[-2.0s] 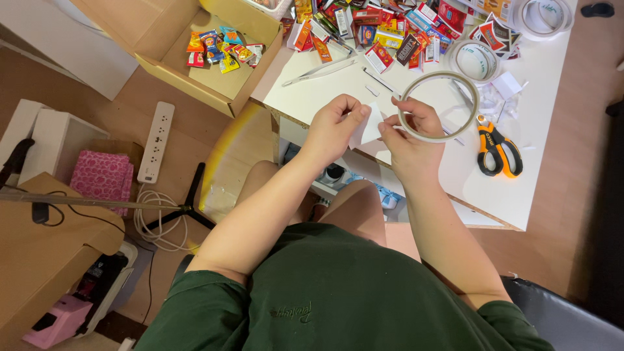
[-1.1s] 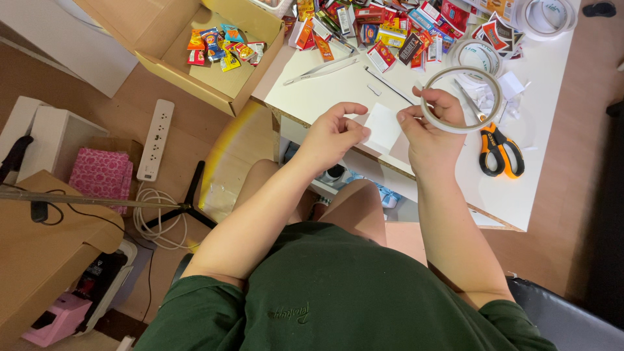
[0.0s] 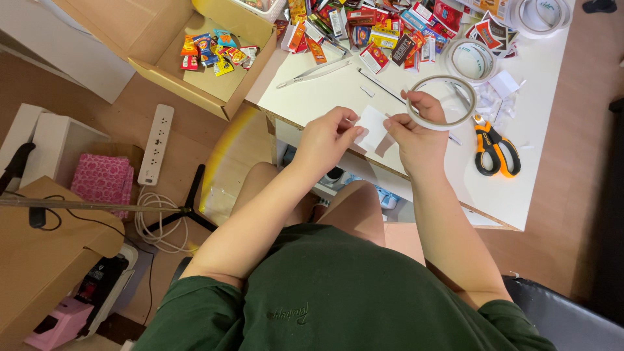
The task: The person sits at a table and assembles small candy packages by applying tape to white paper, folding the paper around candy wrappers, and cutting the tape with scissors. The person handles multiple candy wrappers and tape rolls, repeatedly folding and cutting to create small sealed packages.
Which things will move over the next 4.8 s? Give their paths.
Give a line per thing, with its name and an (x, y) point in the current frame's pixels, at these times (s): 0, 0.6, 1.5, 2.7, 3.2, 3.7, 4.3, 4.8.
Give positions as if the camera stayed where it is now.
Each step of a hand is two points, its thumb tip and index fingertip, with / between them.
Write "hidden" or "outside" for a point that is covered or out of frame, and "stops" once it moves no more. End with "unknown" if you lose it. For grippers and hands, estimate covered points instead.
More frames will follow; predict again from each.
thin white tape roll: (441, 101) (427, 117) (434, 116) (399, 147) (409, 136) (405, 109) (397, 110) (424, 110)
red paper candy wrapper with white back: (371, 129) (368, 130) (345, 130) (345, 130) (345, 130) (340, 129) (338, 128) (349, 132)
left hand: (361, 128)/(355, 119) (349, 168)/(360, 143) (328, 177)/(331, 162) (362, 165)/(361, 162) (354, 165)/(352, 166) (334, 140)/(321, 125) (348, 157)/(353, 149) (349, 142)/(348, 136)
right hand: (387, 123)/(410, 97) (385, 129)/(398, 105) (395, 117)/(405, 105) (365, 170)/(375, 154) (367, 155)/(379, 149) (371, 124)/(380, 117) (375, 118)/(382, 112) (404, 118)/(408, 109)

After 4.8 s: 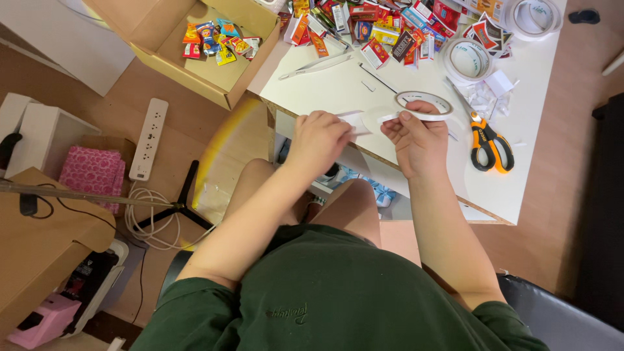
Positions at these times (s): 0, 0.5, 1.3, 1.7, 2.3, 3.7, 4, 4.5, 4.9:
thin white tape roll: (423, 105) (442, 102) (429, 110) (412, 108) (401, 110) stops
red paper candy wrapper with white back: (352, 123) (358, 138) (356, 118) stops
left hand: (349, 135)/(349, 130) (353, 120)/(363, 118) (360, 161)/(366, 136) (333, 156)/(352, 136) (328, 156)/(350, 137) (330, 155)/(351, 140) stops
right hand: (403, 112)/(408, 104) (418, 113)/(427, 104) (402, 121)/(412, 113) (382, 128)/(390, 118) (376, 136)/(379, 126) stops

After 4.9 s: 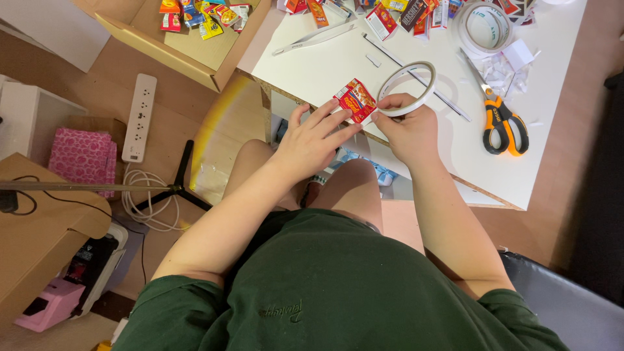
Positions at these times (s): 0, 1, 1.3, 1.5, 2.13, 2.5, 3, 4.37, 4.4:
thin white tape roll: (406, 89) (409, 75) (411, 75) (406, 75) (378, 74) (404, 73) (400, 67) (374, 89) (374, 89)
red paper candy wrapper with white back: (356, 101) (356, 101) (356, 101) (355, 101) (356, 103) (363, 97) (368, 106) (354, 124) (353, 124)
left hand: (332, 140)/(356, 126) (340, 131)/(360, 124) (341, 130)/(359, 124) (341, 130)/(360, 123) (341, 133)/(361, 124) (356, 133)/(370, 107) (368, 118)/(375, 102) (350, 114)/(350, 108) (350, 114)/(351, 108)
right hand: (379, 116)/(381, 107) (386, 109)/(387, 99) (386, 109)/(387, 99) (385, 108)/(385, 100) (382, 103)/(386, 92) (388, 101)/(392, 96) (394, 91)/(398, 90) (494, 131)/(502, 112) (493, 132)/(502, 111)

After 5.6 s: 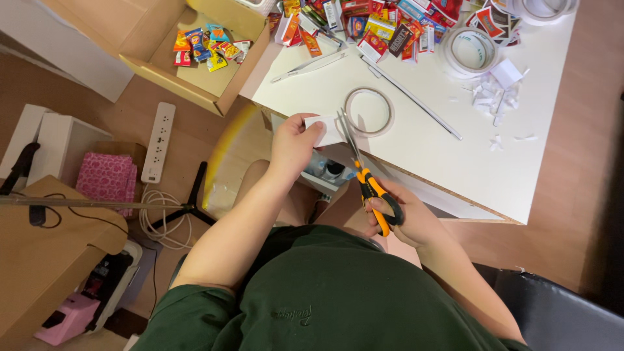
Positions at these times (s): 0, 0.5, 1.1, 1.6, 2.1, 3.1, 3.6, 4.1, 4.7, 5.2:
red paper candy wrapper with white back: (325, 131) (322, 131) (324, 132) (324, 133) (321, 136) (326, 154) (295, 117) (306, 123) (304, 126) (313, 128)
orange and black scissors: (364, 175) (355, 176) (351, 174) (350, 174) (362, 173) (355, 123) (327, 179) (325, 181) (322, 186) (327, 182)
left hand: (319, 124)/(321, 119) (317, 126)/(319, 121) (319, 127)/(321, 122) (318, 128)/(321, 122) (315, 136)/(321, 117) (333, 159)/(330, 160) (308, 123)/(304, 120) (313, 126)/(310, 128) (314, 128)/(310, 129) (318, 131)/(314, 137)
right hand: (371, 200)/(366, 179) (364, 199)/(359, 181) (357, 200)/(354, 179) (356, 197)/(352, 178) (396, 187)/(353, 181) (335, 158)/(349, 126) (325, 211)/(325, 176) (325, 214)/(319, 199) (333, 216)/(324, 208) (330, 213)/(321, 201)

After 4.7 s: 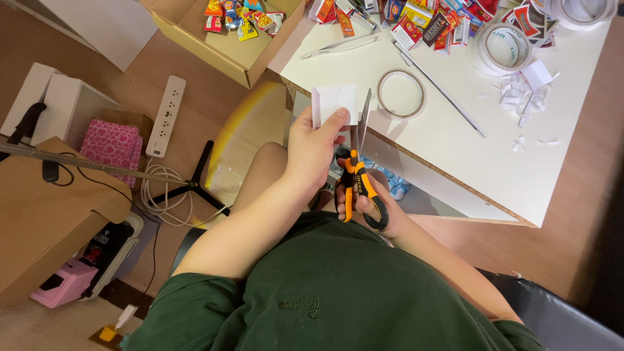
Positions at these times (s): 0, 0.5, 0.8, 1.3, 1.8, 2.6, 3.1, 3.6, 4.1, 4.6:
red paper candy wrapper with white back: (334, 105) (343, 108) (345, 109) (345, 109) (347, 108) (349, 107) (344, 109) (332, 100) (325, 96) (317, 91)
orange and black scissors: (356, 164) (356, 163) (357, 163) (357, 163) (359, 162) (360, 160) (358, 162) (358, 165) (365, 168) (369, 170)
left hand: (346, 108)/(340, 109) (349, 112)/(342, 118) (351, 110)/(344, 119) (351, 112)/(345, 119) (354, 111)/(348, 120) (361, 113)/(354, 121) (354, 113)/(351, 107) (339, 96)/(355, 96) (333, 95)/(345, 99) (329, 101)/(324, 93)
right hand: (357, 198)/(346, 190) (351, 197)/(340, 184) (351, 196)/(341, 183) (349, 197)/(343, 183) (343, 196)/(343, 184) (344, 190)/(345, 182) (344, 191)/(344, 183) (377, 202)/(348, 183) (407, 196)/(340, 179) (416, 198)/(343, 181)

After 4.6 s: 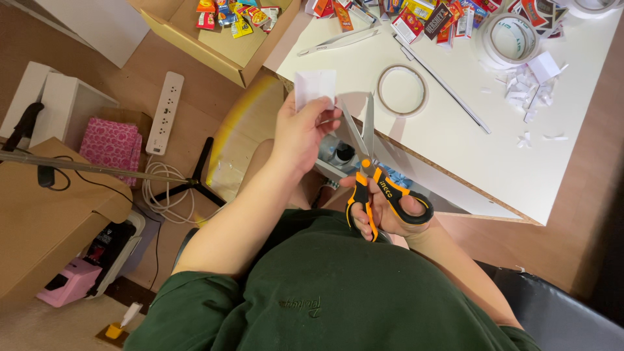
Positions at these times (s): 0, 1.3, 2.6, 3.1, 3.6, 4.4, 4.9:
red paper candy wrapper with white back: (315, 89) (343, 80) stops
orange and black scissors: (369, 171) (362, 190) (358, 193) (367, 185) (367, 184) (376, 174) (419, 100)
narrow white tape offcut: hidden (351, 142) (344, 146) (327, 119) (326, 116) (325, 104) hidden
left hand: (327, 100)/(323, 91) (336, 121)/(351, 134) (344, 134)/(353, 140) (330, 110)/(329, 117) (327, 103)/(325, 114) (327, 99)/(315, 111) (330, 83)/(319, 72)
right hand: (417, 200)/(343, 181) (409, 223)/(341, 199) (408, 223)/(333, 208) (419, 215)/(340, 200) (418, 213)/(341, 199) (391, 211)/(367, 206) (419, 139)/(432, 96)

